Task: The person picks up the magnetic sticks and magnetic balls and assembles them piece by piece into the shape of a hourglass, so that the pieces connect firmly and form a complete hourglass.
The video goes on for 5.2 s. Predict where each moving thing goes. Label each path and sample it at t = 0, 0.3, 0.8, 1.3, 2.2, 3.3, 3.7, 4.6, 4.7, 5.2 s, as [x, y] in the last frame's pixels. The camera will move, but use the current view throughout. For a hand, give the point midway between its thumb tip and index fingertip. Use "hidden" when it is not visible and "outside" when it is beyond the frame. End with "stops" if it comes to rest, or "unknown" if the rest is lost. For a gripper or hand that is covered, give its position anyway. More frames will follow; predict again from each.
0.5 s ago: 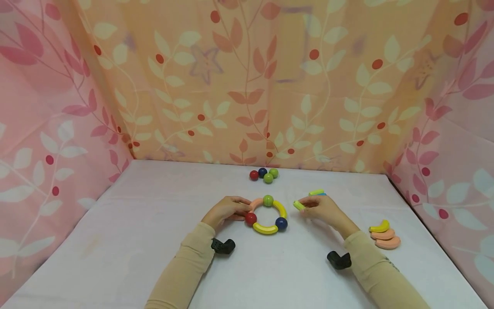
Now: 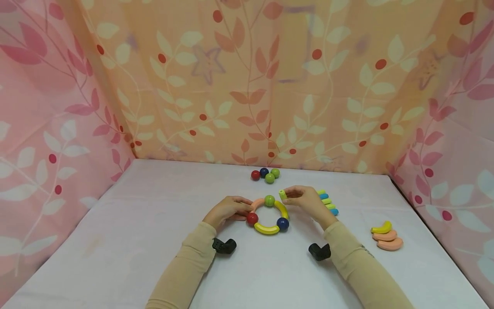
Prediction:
lime green magnetic stick: [283, 196] [277, 194] [270, 194] stops
blue magnetic stick: [334, 211] [334, 211] [334, 211] [334, 211] [334, 211] [328, 213] [326, 214] [322, 217] [320, 217] [299, 212]
right hand: [282, 197] [275, 194] [270, 194] [269, 194] [306, 195] [329, 206] [329, 211] [323, 219] [320, 218] [298, 213]

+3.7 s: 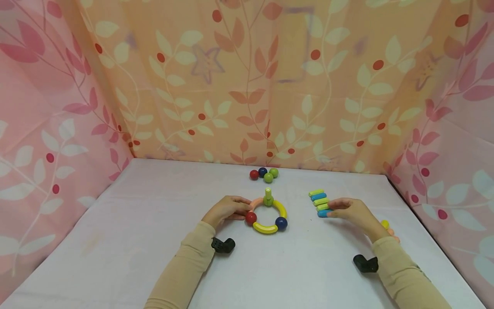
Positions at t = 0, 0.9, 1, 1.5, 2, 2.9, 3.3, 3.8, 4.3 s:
lime green magnetic stick: [269, 194] [269, 194] [269, 194] [269, 194] [269, 194] [269, 194] [265, 196] [259, 195] [257, 195]
blue magnetic stick: [325, 213] [321, 216] [318, 216] [298, 211] [283, 208] [279, 212] [281, 210] [281, 202] [278, 193]
right hand: [327, 210] [322, 218] [318, 217] [297, 212] [282, 208] [280, 214] [284, 218] [284, 209] [286, 197]

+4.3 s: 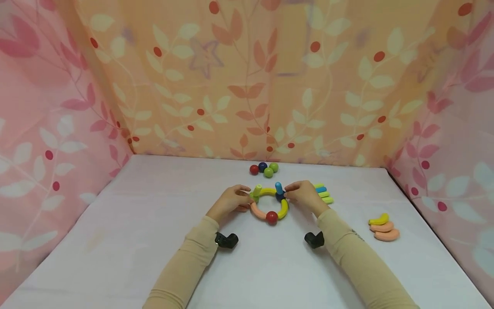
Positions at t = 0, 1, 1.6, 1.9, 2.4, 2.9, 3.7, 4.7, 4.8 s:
lime green magnetic stick: [257, 191] [257, 192] [257, 192] [257, 192] [257, 192] [256, 198] [260, 199] [263, 202] [263, 202]
lime green magnetic stick: [328, 200] [319, 203] [291, 202] [279, 204] stops
left hand: [253, 197] [253, 199] [252, 199] [253, 200] [253, 199] [253, 200] [264, 198] [269, 200] [269, 200]
right hand: [286, 192] [322, 204] [291, 202] [279, 201] [275, 204] [276, 204] [278, 198] [275, 201] [275, 202]

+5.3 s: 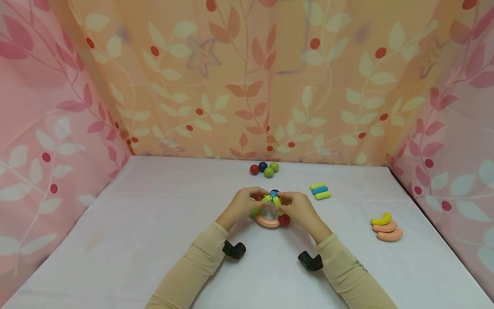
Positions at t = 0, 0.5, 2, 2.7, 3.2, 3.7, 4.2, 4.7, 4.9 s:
red magnetic ball: [254, 170] [254, 170] [254, 170] [254, 170] [253, 171] [256, 181] [273, 188] [274, 193] [273, 193]
left hand: [269, 200] [269, 200] [269, 198] [249, 170] [256, 172] [258, 181] [274, 189] [275, 195] [274, 194]
right hand: [276, 202] [276, 203] [277, 200] [283, 211] stops

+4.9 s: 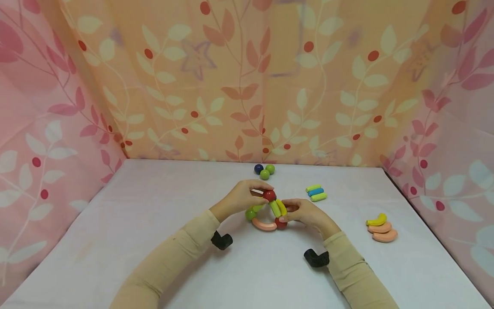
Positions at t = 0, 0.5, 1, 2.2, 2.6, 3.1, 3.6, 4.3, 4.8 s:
lime green magnetic stick: [319, 197] [319, 197] [319, 197] [318, 197] [314, 199] [312, 199] [309, 203] [283, 179] [267, 180]
left hand: [270, 196] [254, 207] stops
right hand: [279, 211] [279, 212] [281, 211] [319, 194] [317, 199] [313, 201] [311, 206] [282, 181] [266, 180]

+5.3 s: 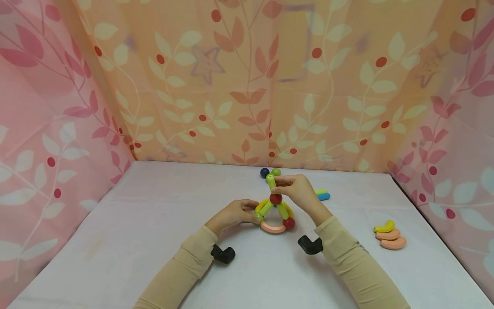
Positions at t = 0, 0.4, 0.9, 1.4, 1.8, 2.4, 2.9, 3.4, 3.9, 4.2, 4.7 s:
blue magnetic stick: [323, 197] [323, 197] [323, 197] [320, 197] [318, 199] [313, 195] [294, 187] [286, 185] stops
left hand: [260, 214] [260, 214] [260, 214] [260, 214] [260, 214] [260, 214] [261, 214] [261, 214] [260, 214] [260, 214] [254, 190]
right hand: [272, 184] [301, 183] [318, 190] [320, 196] [319, 201] [311, 197] [294, 185] [287, 185] [284, 185] [284, 186] [280, 189]

